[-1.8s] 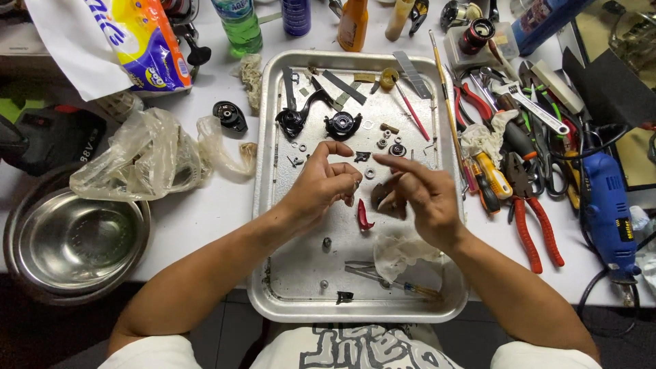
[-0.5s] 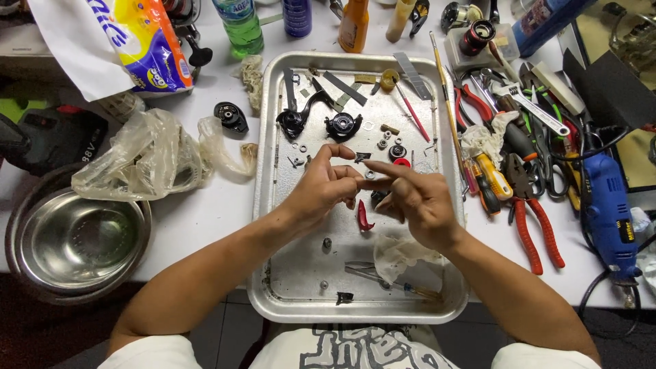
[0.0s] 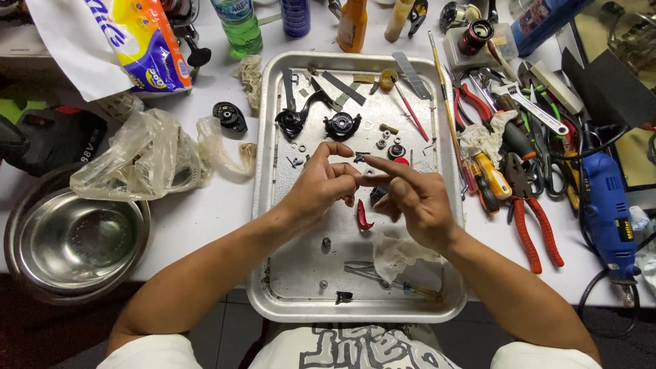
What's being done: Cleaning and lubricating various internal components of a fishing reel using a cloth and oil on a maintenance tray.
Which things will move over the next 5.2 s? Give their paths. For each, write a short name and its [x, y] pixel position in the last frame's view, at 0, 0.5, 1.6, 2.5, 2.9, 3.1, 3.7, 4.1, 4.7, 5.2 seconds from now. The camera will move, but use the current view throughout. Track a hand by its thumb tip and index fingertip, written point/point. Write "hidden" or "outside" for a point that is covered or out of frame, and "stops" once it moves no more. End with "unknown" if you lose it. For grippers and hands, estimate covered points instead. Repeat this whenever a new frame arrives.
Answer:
small round brass gear: [356, 183] [354, 180] [353, 181] [354, 175] [324, 155] [308, 168] [312, 169] hidden hidden hidden
crumpled white tissue: [401, 252] [401, 252] [401, 252] [401, 252] [401, 252] [401, 252] [418, 243] [381, 148] [379, 100] [383, 93]
left hand: [354, 184]/[350, 153] [353, 182]/[348, 149] [351, 180]/[344, 146] [351, 182]/[347, 149] [318, 162]/[316, 115] [301, 170]/[301, 136] [313, 203]/[309, 180] [373, 146]/[375, 129] [369, 106]/[381, 94] [370, 110]/[374, 98]
right hand: [392, 185]/[364, 162] [390, 184]/[363, 156] [406, 177]/[377, 158] [395, 189]/[365, 151] [401, 187]/[387, 164] [407, 249]/[400, 221] [433, 255]/[433, 244] [390, 146]/[393, 109] [382, 104]/[387, 86] [390, 108]/[396, 87]

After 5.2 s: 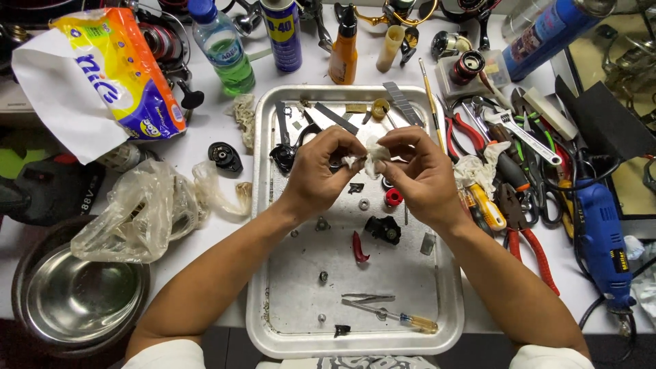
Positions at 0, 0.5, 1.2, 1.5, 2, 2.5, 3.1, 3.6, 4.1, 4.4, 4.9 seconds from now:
crumpled white tissue: [369, 158] [380, 162] [442, 139] [430, 144] [460, 142] [443, 171] [439, 159] [429, 180] [418, 199] [414, 189] [376, 194]
left hand: [360, 161]/[363, 152] [364, 161]/[371, 154] [325, 158]/[327, 147] [323, 158]/[324, 151] [337, 179]/[335, 166] [342, 186]/[339, 174] [333, 172]/[331, 163] [337, 179]/[332, 167] [327, 171]/[322, 162] [339, 180]/[334, 170] [352, 208]/[342, 176]
right hand: [379, 161]/[384, 141] [383, 165]/[381, 151] [442, 138]/[440, 126] [431, 143]/[427, 132] [451, 141]/[448, 125] [437, 181]/[429, 164] [442, 167]/[432, 156] [431, 194]/[419, 173] [405, 214]/[395, 191] [415, 205]/[396, 183] [372, 204]/[366, 188]

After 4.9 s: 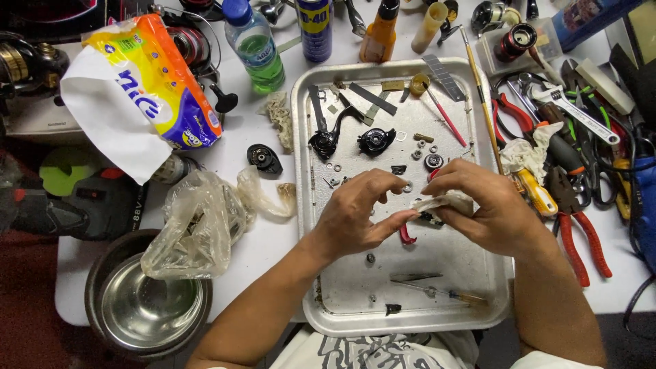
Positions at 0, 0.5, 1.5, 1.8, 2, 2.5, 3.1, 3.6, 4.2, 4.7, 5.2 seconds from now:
crumpled white tissue: [443, 203] [430, 202] [441, 207] [424, 211] [434, 204] [437, 225] [445, 254] [455, 258] stops
short brass shaft: [423, 137] [423, 137] [423, 137] [423, 137] [423, 137] [423, 137] [423, 137] [424, 141] [429, 200] [440, 226] [438, 230]
left hand: [414, 216]/[404, 185] [415, 212]/[415, 199] [404, 207]/[411, 207] [411, 213]/[419, 198] [412, 214]/[419, 200] [417, 226]/[417, 227] [402, 196]/[398, 185] [389, 186]/[389, 186] [421, 214]/[416, 211] [431, 233]/[429, 232] [432, 237]/[433, 234]
right hand: [432, 209]/[427, 194] [422, 207]/[421, 203] [438, 209]/[436, 195] [429, 213]/[421, 207] [431, 209]/[432, 192] [430, 236]/[424, 218] [464, 258]/[464, 250] [442, 151]/[440, 139] [440, 217]/[441, 204] [463, 236]/[459, 215] [461, 237]/[453, 229]

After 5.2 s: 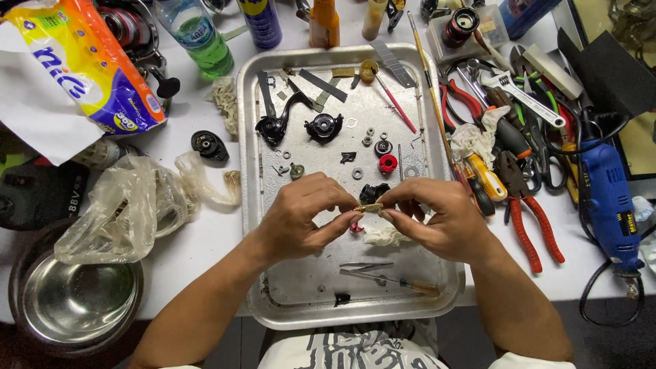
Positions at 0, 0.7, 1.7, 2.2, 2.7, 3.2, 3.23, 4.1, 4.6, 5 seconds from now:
crumpled white tissue: [387, 235] [387, 235] [405, 213] [368, 222] [396, 211] [364, 212] [364, 212] [386, 216] [372, 222] [407, 236]
short brass shaft: [370, 207] [370, 208] [372, 206] [360, 204] [369, 200] [363, 210] [364, 210] [370, 204] [365, 208] [357, 189]
left hand: [358, 213]/[360, 210] [359, 215]/[358, 212] [358, 213]/[360, 210] [357, 207]/[357, 205] [355, 207]/[356, 208] [359, 211]/[360, 211] [360, 211]/[362, 211] [358, 211]/[360, 212] [364, 214]/[365, 210] [346, 195]/[348, 200]
right hand: [387, 211]/[379, 203] [383, 208]/[374, 202] [406, 196]/[407, 180] [367, 206]/[358, 201] [399, 193]/[395, 186] [366, 209]/[362, 205] [368, 209]/[363, 204] [387, 201]/[382, 198] [375, 209]/[371, 209] [398, 212]/[395, 205]

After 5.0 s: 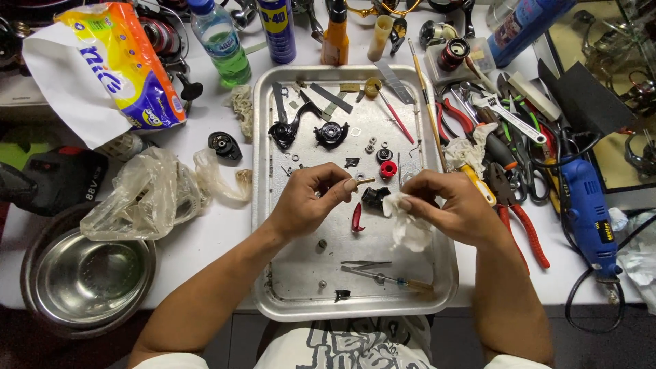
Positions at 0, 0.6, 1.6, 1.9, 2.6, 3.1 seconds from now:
crumpled white tissue: [408, 222] [396, 244] stops
short brass shaft: [364, 181] [369, 181] [377, 201] [379, 203] [375, 187] [377, 199]
left hand: [354, 185]/[355, 191] [358, 187]/[361, 192] [371, 207]/[370, 202] [374, 212]/[373, 210] [368, 200]/[370, 206] [375, 211]/[372, 215]
right hand: [400, 202]/[397, 197] [390, 215]/[392, 213] [386, 198]/[380, 198] [387, 191]/[379, 197] [391, 180]/[383, 179] [379, 198]/[381, 199]

